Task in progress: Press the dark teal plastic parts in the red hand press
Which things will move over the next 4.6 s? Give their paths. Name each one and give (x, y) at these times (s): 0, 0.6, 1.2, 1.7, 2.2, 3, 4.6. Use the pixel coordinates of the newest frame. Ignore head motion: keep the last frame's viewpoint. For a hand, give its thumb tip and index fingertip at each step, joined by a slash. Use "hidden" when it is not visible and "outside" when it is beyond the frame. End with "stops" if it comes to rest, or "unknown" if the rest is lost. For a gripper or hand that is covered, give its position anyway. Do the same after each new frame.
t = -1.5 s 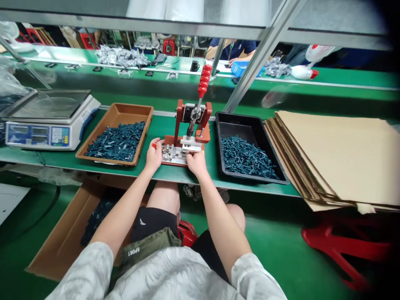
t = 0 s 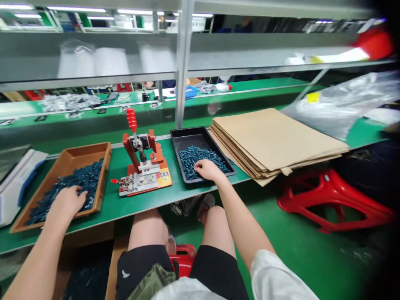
dark teal plastic part: hidden (59, 182) (142, 177) hidden hidden hidden hidden
left hand: (87, 189)/(82, 189) (66, 187)/(70, 179) (142, 179)/(143, 180) unknown
right hand: (196, 169)/(194, 170) (202, 163)/(199, 162) (165, 184)/(162, 184) (164, 182)/(161, 179) (152, 177)/(149, 176) stops

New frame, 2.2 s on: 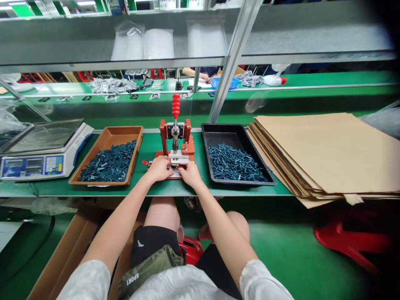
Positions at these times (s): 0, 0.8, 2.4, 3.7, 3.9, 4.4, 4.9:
small red toggle clamp handle: (145, 163) (145, 163) (150, 164) hidden hidden (155, 160) (142, 163)
left hand: (173, 172)/(172, 168) (173, 171)/(173, 167) (138, 144)/(147, 139) (185, 104)/(188, 102) (178, 95)/(183, 86) (157, 156)/(157, 154) (149, 158)/(146, 155)

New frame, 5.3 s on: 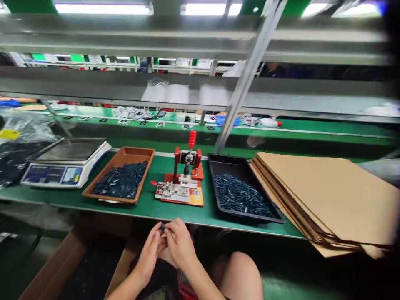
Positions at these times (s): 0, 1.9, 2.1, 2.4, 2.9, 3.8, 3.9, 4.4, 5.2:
thin dark teal plastic pin: hidden hidden hidden (216, 194) (202, 204) (194, 191) hidden hidden hidden
left hand: (159, 232)/(162, 224) (133, 178)/(136, 174) (135, 169)/(141, 166) (146, 174)/(146, 172) (179, 188)/(180, 186) (183, 190)/(181, 188) (182, 196)/(180, 191) (181, 194)/(180, 192) (180, 180)/(178, 173)

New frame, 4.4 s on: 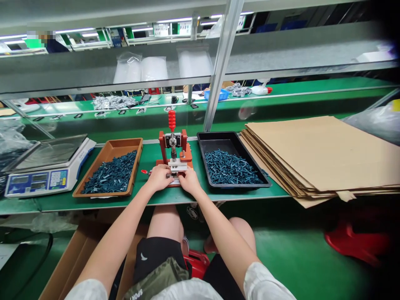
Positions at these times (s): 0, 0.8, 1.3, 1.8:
red ribbed press lever: (172, 120) (172, 120) (174, 140) (174, 116)
left hand: (174, 178)/(173, 176) (169, 164)/(168, 158) (184, 144)/(182, 132) (175, 115)/(176, 111)
right hand: (180, 173)/(175, 171) (184, 173)/(182, 167) (184, 175)/(178, 170) (183, 171)/(179, 169)

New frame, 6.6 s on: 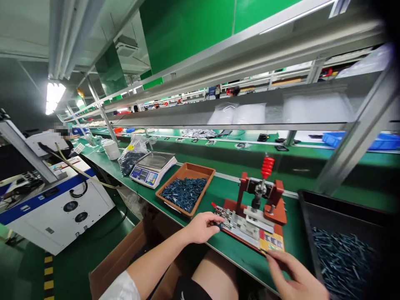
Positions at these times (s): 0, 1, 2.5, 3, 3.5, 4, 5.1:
thin dark teal plastic pin: (263, 253) (281, 255) hidden hidden hidden hidden hidden
left hand: (221, 231)/(226, 223) (246, 221)/(248, 224) (248, 232)/(249, 228) (249, 231)/(250, 229) (245, 230)/(249, 222) (251, 217)/(247, 201) (261, 186)/(258, 165)
right hand: (271, 258)/(271, 256) (275, 252)/(276, 260) (258, 231)/(254, 227) (255, 231)/(251, 227) (259, 230)/(252, 222) (262, 230)/(256, 223) (265, 230)/(259, 220)

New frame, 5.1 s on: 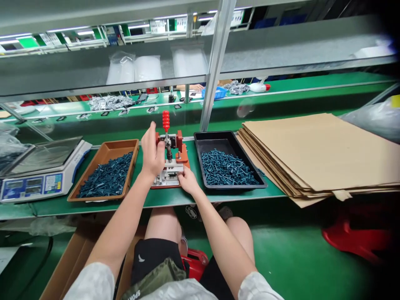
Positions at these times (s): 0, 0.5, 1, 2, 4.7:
left hand: (162, 142)/(156, 124) (138, 164)/(146, 162) (151, 222)/(158, 219) (127, 172)/(124, 171) (170, 178)/(170, 173)
right hand: (179, 171)/(175, 167) (174, 172)/(172, 166) (155, 223)/(149, 225) (216, 165)/(213, 164) (174, 172)/(170, 168)

